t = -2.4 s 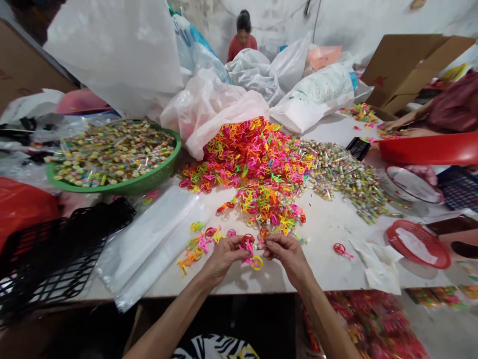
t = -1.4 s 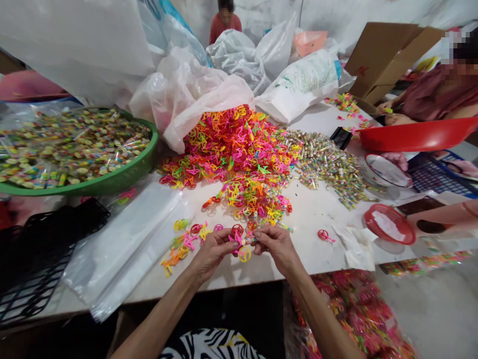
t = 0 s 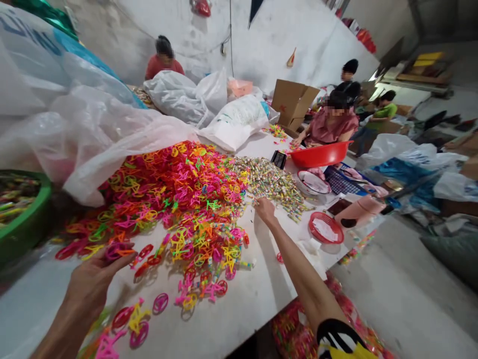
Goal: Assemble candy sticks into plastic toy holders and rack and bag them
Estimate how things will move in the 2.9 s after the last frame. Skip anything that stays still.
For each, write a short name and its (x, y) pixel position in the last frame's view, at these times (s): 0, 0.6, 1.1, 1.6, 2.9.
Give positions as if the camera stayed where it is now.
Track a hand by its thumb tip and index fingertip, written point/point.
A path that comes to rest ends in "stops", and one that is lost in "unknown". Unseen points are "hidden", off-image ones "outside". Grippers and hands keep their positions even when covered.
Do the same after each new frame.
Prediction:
orange toy bicycle with purple and red wheels: (119, 249) (199, 304) (201, 318) (204, 305) hidden
candy stick: hidden (217, 283) (221, 297) (216, 297) hidden
left hand: (142, 252)/(132, 245) (207, 306)/(214, 290) (207, 317)/(214, 297) (209, 303)/(214, 285) (112, 242)/(116, 230)
right hand: (257, 204)/(256, 205) (218, 283)/(221, 275) (219, 298)/(225, 288) (215, 298)/(220, 289) (218, 275)/(221, 269)

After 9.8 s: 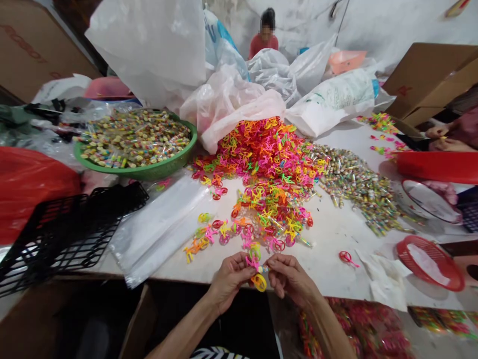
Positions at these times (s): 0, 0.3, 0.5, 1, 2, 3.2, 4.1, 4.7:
pink toy bicycle with yellow wheels: (255, 267) (253, 257) (250, 236) (250, 236) hidden hidden hidden hidden
candy stick: (265, 268) (263, 258) hidden hidden hidden hidden hidden hidden
orange plastic toy piece: hidden hidden hidden (218, 212) hidden (199, 214) stops
pink toy bicycle with green handlebar: hidden hidden hidden hidden hidden (245, 218) (257, 243) (258, 248)
candy stick: hidden hidden hidden hidden hidden (331, 203) (264, 241) (265, 251)
left hand: (258, 268)/(257, 262) (255, 255)/(252, 252) (243, 224)/(243, 224) (224, 215)/(224, 211) (208, 196)/(209, 194) (245, 221)/(244, 210) (261, 243)/(257, 241) (263, 247)/(258, 249)
right hand: (269, 260)/(267, 270) (266, 252)/(264, 261) (290, 225)/(283, 226) (292, 245)/(290, 235) (271, 235)/(267, 235) (333, 202)/(333, 204) (275, 241)/(272, 240) (271, 251)/(271, 248)

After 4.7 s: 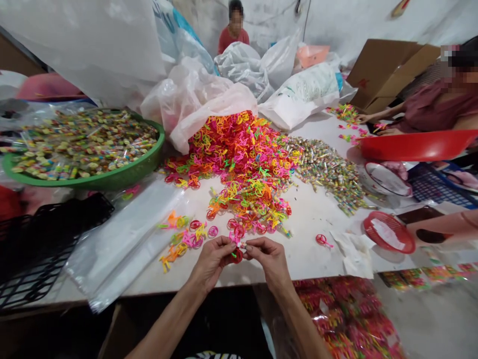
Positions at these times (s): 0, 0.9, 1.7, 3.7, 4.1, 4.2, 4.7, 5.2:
pink toy bicycle with green handlebar: (237, 245) hidden hidden (251, 247) stops
candy stick: (244, 247) hidden hidden (263, 243) stops
left hand: (239, 244)/(235, 246) (190, 229)/(187, 212) (181, 222)/(190, 217) (325, 277)/(332, 272) (324, 283)/(330, 275) (306, 277)/(310, 275) (201, 179)/(196, 180) (209, 188)/(206, 189)
right hand: (247, 246)/(248, 243) (236, 238)/(234, 221) (191, 235)/(199, 218) unknown

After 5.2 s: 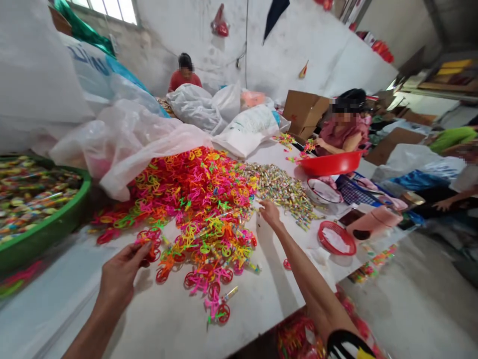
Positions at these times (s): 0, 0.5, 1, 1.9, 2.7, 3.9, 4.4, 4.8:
orange toy bicycle with red wheels: (149, 245) (181, 296) (206, 308) (203, 323) hidden hidden hidden hidden
candy stick: (258, 202) (254, 233) (213, 295) (211, 313) hidden hidden hidden hidden
yellow toy bicycle with red wheels: hidden hidden hidden hidden hidden (173, 320) (180, 321) (187, 330)
candy stick: hidden hidden hidden hidden (260, 222) (189, 310) (198, 307) (202, 315)
left hand: (153, 244)/(150, 246) (184, 285)/(184, 282) (204, 294)/(205, 290) (208, 308)/(209, 310) (149, 239)/(151, 230) (173, 319)/(181, 302) (183, 320)/(187, 306) (191, 329)/(196, 313)
right hand: (261, 209)/(258, 207) (255, 236)/(255, 235) (218, 295)/(215, 289) (212, 320)/(209, 311) (259, 228)/(260, 229) (193, 303)/(191, 304) (203, 298)/(205, 307) (200, 305)/(206, 318)

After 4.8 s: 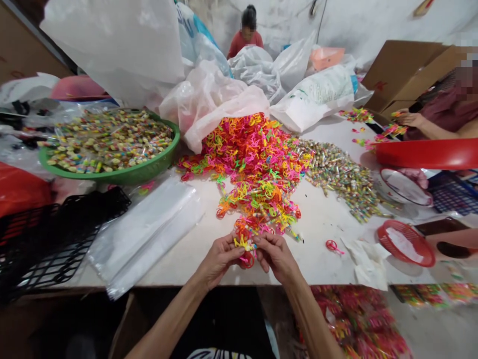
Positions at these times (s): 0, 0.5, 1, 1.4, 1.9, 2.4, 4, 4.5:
green toy bicycle: hidden hidden (210, 181) (221, 188) (239, 206) (272, 232) hidden hidden
candy stick: hidden hidden hidden hidden (310, 191) (282, 229) hidden hidden
left hand: (248, 249)/(249, 243) (222, 186)/(224, 184) (213, 181)/(213, 174) (219, 195)/(222, 188) (244, 211)/(242, 207) (275, 228)/(273, 227) unknown
right hand: (255, 238)/(257, 249) (271, 219)/(271, 209) (313, 199)/(310, 199) (299, 187)/(298, 189) (302, 197)/(304, 189) (285, 224)/(284, 225) (330, 185)/(328, 182) (320, 192)/(319, 190)

